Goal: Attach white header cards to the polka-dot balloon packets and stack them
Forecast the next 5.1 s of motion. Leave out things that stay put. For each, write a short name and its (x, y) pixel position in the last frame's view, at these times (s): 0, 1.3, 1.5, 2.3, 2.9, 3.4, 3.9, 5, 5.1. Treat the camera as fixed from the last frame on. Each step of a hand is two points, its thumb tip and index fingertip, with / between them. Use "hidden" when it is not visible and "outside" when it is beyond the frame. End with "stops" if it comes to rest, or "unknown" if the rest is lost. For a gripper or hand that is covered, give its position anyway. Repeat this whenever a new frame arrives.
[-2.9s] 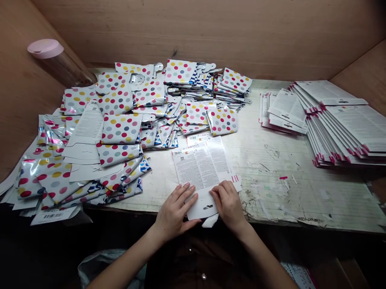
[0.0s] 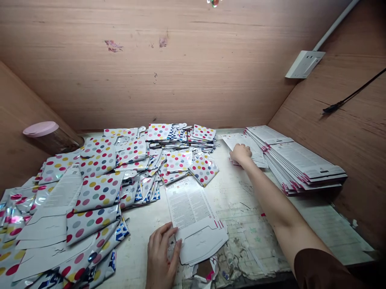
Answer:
white printed card sleeve: (244, 149) (239, 144) (238, 142) (245, 142) stops
white printed card sleeve: (191, 217) (191, 217) (191, 217) (191, 217) (190, 212) (192, 217) (142, 281) (122, 235) (117, 239)
polka-dot balloon packet: (203, 169) (203, 169) (203, 169) (203, 169) (203, 169) (203, 169) (203, 169) (191, 241) (188, 247)
left hand: (176, 241)/(176, 229) (177, 240)/(177, 230) (176, 238)/(176, 230) (187, 246)/(176, 224) (186, 239)/(177, 235) (186, 241)/(181, 242) unknown
right hand: (231, 151)/(238, 147) (238, 148)/(247, 147) (222, 147)/(233, 140) (222, 154)/(224, 145) (211, 238)/(206, 233) (208, 239)/(206, 230) (180, 275)/outside (204, 246)/(191, 234) (199, 251)/(190, 240)

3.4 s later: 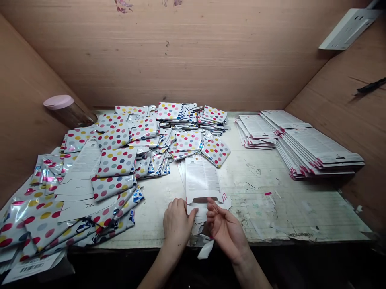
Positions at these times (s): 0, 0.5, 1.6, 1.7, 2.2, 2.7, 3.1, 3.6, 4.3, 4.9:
white printed card sleeve: (202, 186) (167, 220) (150, 191) (148, 192) (150, 193) (189, 203) (188, 197) (187, 198) (188, 199) (188, 203)
polka-dot balloon packet: (215, 150) (215, 150) (199, 206) (196, 211) (185, 217) hidden hidden hidden hidden hidden
right hand: (214, 207)/(212, 201) (190, 229)/(203, 264) (212, 210)/(200, 201) (207, 214)/(198, 206) (198, 231)/(185, 209) (209, 249)/(194, 233) (207, 207)/(203, 207) (205, 207)/(204, 213) (204, 208)/(204, 212) (204, 213)/(205, 217)

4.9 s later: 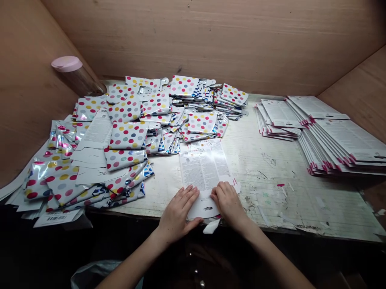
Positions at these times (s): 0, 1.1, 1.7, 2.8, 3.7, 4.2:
white printed card sleeve: (200, 183) (199, 186) (278, 112) (283, 115) stops
white printed card sleeve: (220, 163) (220, 163) (220, 163) (198, 180) (183, 176) (199, 181)
left hand: (201, 220)/(201, 192) (192, 209)/(180, 205) (189, 197)/(191, 193) (189, 190)/(179, 179) (187, 200)/(172, 187) (199, 222)/(192, 196)
right hand: (212, 195)/(212, 199) (213, 208)/(208, 201) (287, 125)/(284, 117) (217, 206)/(211, 197) (231, 200)/(216, 192) (219, 191)/(211, 184)

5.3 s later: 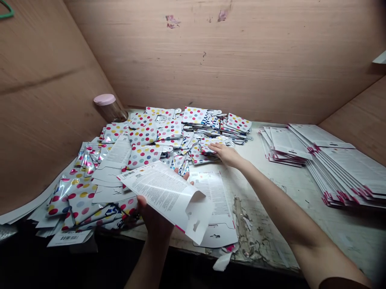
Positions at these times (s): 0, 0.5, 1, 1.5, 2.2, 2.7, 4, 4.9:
white printed card sleeve: (166, 195) (169, 193) (208, 221) (207, 198) (204, 197) (206, 203) (205, 202) (296, 129)
polka-dot balloon packet: (212, 145) (217, 208) hidden hidden hidden hidden hidden hidden
left hand: (135, 195)/(164, 169) (155, 198)/(175, 169) (179, 214)/(210, 192) (200, 209)/(194, 190) (210, 239)/(209, 215) (210, 241)/(208, 211) (198, 236)/(207, 228) (207, 218)/(185, 194)
right hand: (216, 150)/(208, 145) (229, 219)/(214, 203) (213, 240)/(196, 228) (229, 214)/(221, 208) (219, 206)/(218, 210) (223, 211)/(221, 213) (214, 235)/(212, 221) (320, 153)/(316, 140)

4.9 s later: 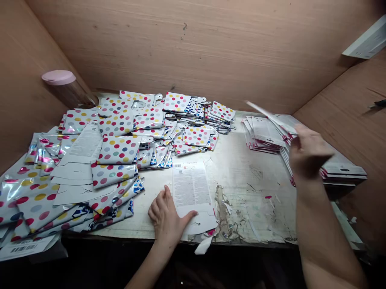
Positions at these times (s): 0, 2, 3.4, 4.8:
white printed card sleeve: (274, 119) (267, 131) stops
white printed card sleeve: (194, 197) (162, 218) (165, 204) (185, 201)
polka-dot balloon packet: (197, 136) (197, 136) (208, 224) hidden
left hand: (189, 208)/(166, 187) (146, 247)/(172, 186) (144, 211)/(177, 177) (150, 209)/(200, 188)

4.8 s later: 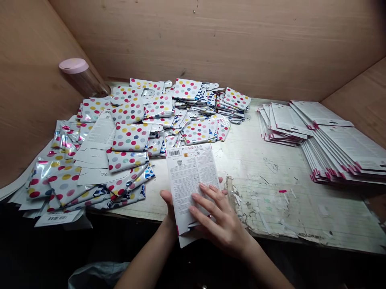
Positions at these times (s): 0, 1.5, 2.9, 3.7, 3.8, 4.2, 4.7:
left hand: (160, 192)/(209, 176) (200, 231)/(200, 200) (200, 229)/(200, 201) (200, 230)/(201, 204) (197, 229)/(203, 214) (189, 208)/(185, 197) (186, 205)/(175, 202)
right hand: (201, 224)/(193, 214) (212, 204)/(210, 206) (212, 209)/(212, 214) (231, 233)/(224, 236) (253, 242)/(240, 242) (210, 204)/(207, 204) (201, 221)/(201, 204)

